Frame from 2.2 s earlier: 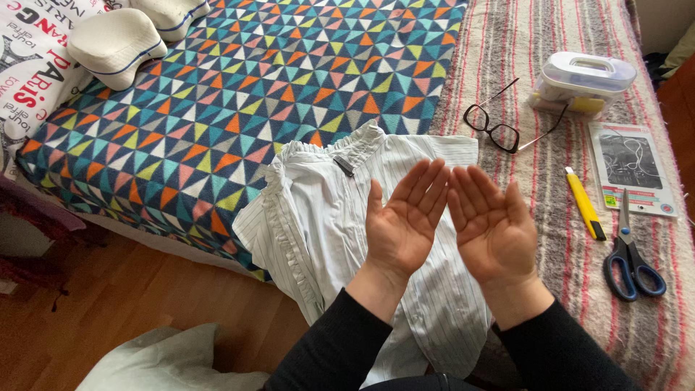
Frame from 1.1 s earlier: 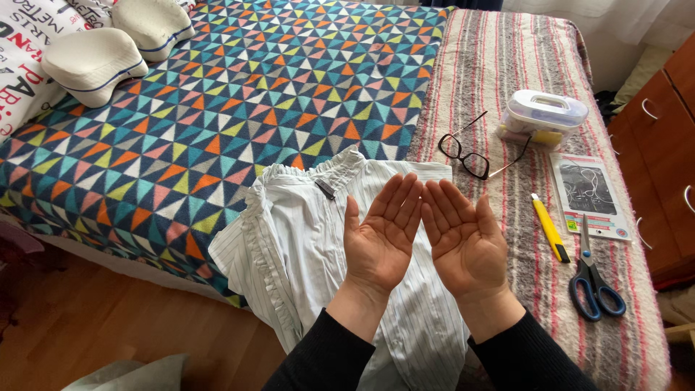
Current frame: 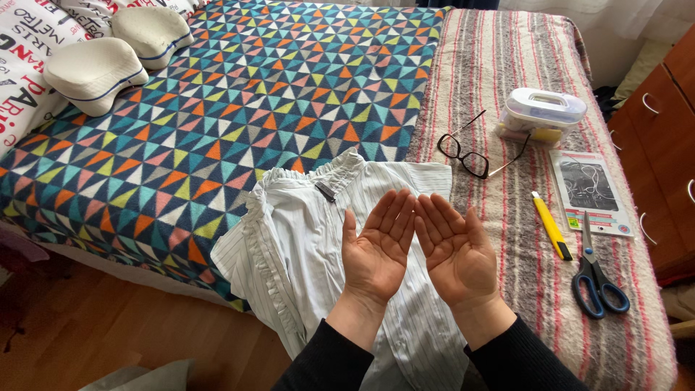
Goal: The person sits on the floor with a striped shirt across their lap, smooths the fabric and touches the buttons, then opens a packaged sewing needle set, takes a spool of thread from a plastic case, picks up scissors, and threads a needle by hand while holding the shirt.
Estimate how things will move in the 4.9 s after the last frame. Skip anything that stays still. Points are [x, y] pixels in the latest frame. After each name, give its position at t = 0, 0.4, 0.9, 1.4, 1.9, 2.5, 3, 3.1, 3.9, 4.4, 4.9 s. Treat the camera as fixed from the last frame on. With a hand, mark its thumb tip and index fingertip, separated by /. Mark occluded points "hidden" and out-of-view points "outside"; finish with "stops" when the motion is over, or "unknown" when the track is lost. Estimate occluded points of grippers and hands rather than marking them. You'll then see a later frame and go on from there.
small white button: hidden hidden hidden [370, 229] [370, 229] [370, 229] [370, 229] [370, 229] [370, 229] [368, 233] [362, 207]
left hand: [346, 209]/[392, 193] [357, 217]/[380, 197] [414, 224]/[411, 190] [367, 252]/[347, 220] [378, 273]/[343, 217] [405, 288]/[396, 243] [404, 287]/[399, 245] [404, 287]/[399, 245] [373, 243]/[362, 222] [375, 254]/[337, 210] [371, 252]/[350, 219]
right hand: [475, 209]/[435, 198] [466, 217]/[436, 198] [433, 222]/[419, 193] [403, 254]/[416, 218] [418, 231]/[442, 202] [383, 222]/[386, 210] [422, 188]/[426, 193] [463, 172]/[462, 185] [401, 207]/[400, 199] [365, 226]/[367, 222] [361, 201]/[363, 201]

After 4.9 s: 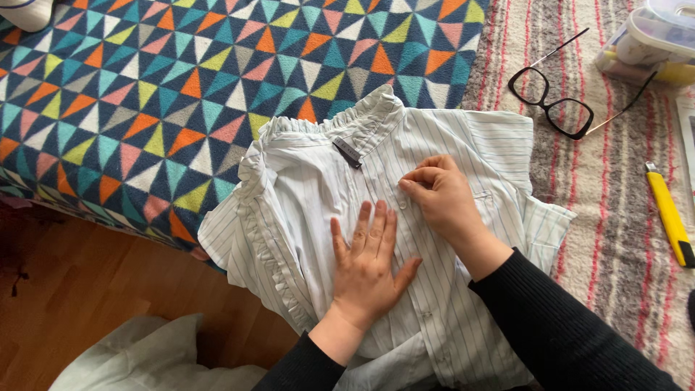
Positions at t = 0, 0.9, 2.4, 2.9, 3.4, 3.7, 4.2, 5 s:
small white button: [400, 186] [394, 188] [394, 188] [394, 188] [394, 188] [394, 188] [394, 212] [388, 213]
left hand: [418, 259]/[389, 212] [405, 239]/[380, 169] [404, 242]/[374, 169] [384, 223]/[369, 197] [401, 254]/[391, 229] [362, 204]/[361, 209] [380, 206]/[376, 211] [380, 207]/[379, 209]
right hand: [402, 183]/[403, 181] [411, 227]/[403, 203] [405, 227]/[420, 180] [435, 225]/[444, 186] [424, 257]/[420, 226] [423, 237]/[423, 220] [397, 214]/[402, 207] [396, 213]/[394, 210]

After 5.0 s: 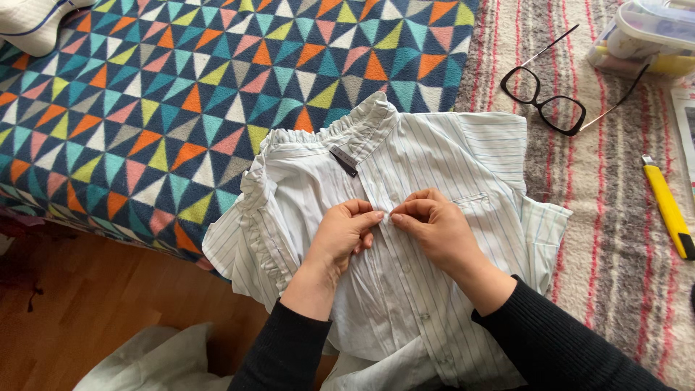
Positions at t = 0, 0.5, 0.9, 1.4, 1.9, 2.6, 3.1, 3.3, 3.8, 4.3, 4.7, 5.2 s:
small white button: [388, 217] [384, 215] [390, 219] [390, 219] [390, 219] [390, 219] [390, 219] [386, 221] [385, 221] [424, 184] [429, 189] [429, 189]
small white button: hidden hidden hidden hidden [372, 185] [371, 182] [375, 182] [375, 182] [378, 181] [411, 176] [417, 178] [417, 178]
left hand: [380, 212]/[379, 213] [377, 210]/[375, 212] [375, 210]/[375, 211] [368, 193]/[369, 196] [367, 185]/[369, 184] [365, 183]/[366, 183] [363, 184]/[355, 180] [356, 183]/[350, 175] [376, 190]/[374, 181] [414, 181]/[412, 172] [398, 205]/[388, 168] [419, 239]/[401, 206]
right hand: [395, 217]/[393, 215] [389, 219]/[393, 216] [411, 202]/[408, 203] [393, 202]/[392, 189] [387, 178]/[387, 177] [376, 175]/[375, 174] [397, 221]/[396, 209] [388, 228]/[387, 218] [385, 226]/[388, 216] [426, 187]/[430, 176] [443, 221]/[446, 191] [464, 239]/[473, 197]

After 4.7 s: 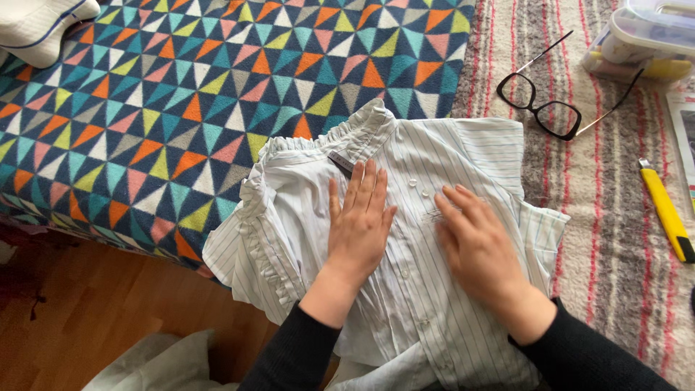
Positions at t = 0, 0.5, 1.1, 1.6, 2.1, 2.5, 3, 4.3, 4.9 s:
sewing needle package: [684, 150] [684, 150] outside outside outside outside [621, 334] [611, 310] [597, 301]
left hand: [394, 209]/[383, 173] [414, 243]/[397, 210] [597, 283]/[595, 225] [602, 283]/[597, 232] [553, 301]/[583, 211] [517, 315]/[495, 293] [448, 278]/[439, 281] [456, 269]/[447, 266] [457, 260]/[447, 255]
right hand: [438, 225]/[441, 195] [459, 243]/[467, 201] outside outside [672, 218]/[659, 198] [554, 285]/[533, 260] [553, 255]/[556, 214] [545, 225]/[540, 206] [539, 227]/[526, 204]

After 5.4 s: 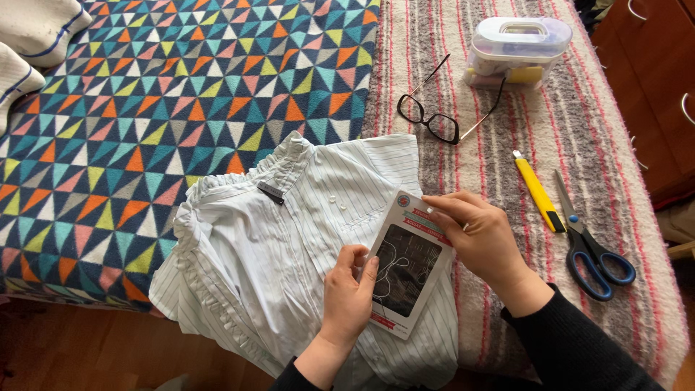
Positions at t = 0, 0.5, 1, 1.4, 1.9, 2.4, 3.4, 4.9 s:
sewing needle package: [406, 265] [416, 272] [414, 275] [415, 272] [419, 257] [423, 232] [432, 218] [422, 220]
left hand: [376, 259]/[369, 258] [380, 264]/[374, 259] [377, 269]/[371, 264] [371, 263]/[371, 261] [358, 270]/[357, 276] [342, 292]/[339, 294] [451, 279]/[433, 230] [443, 219]/[431, 218]
right hand: [433, 217]/[425, 200] [448, 211]/[436, 210] [435, 222]/[442, 220] [435, 220]/[438, 217] [450, 198]/[456, 198] [448, 176]/[450, 176] [476, 190]/[478, 183] [466, 196]/[447, 196]

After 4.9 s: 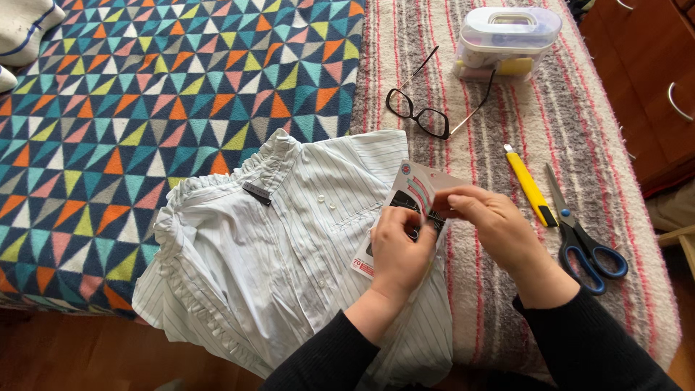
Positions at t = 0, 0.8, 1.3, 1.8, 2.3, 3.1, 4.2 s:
left hand: [432, 221]/[420, 220] [394, 210]/[378, 190] [392, 214]/[393, 194] stops
right hand: [455, 198]/[435, 197] [429, 198]/[429, 186] [438, 194]/[437, 182] [424, 198]/[426, 186] [416, 219]/[422, 195] [420, 195]/[427, 197] [470, 152]/[464, 160]

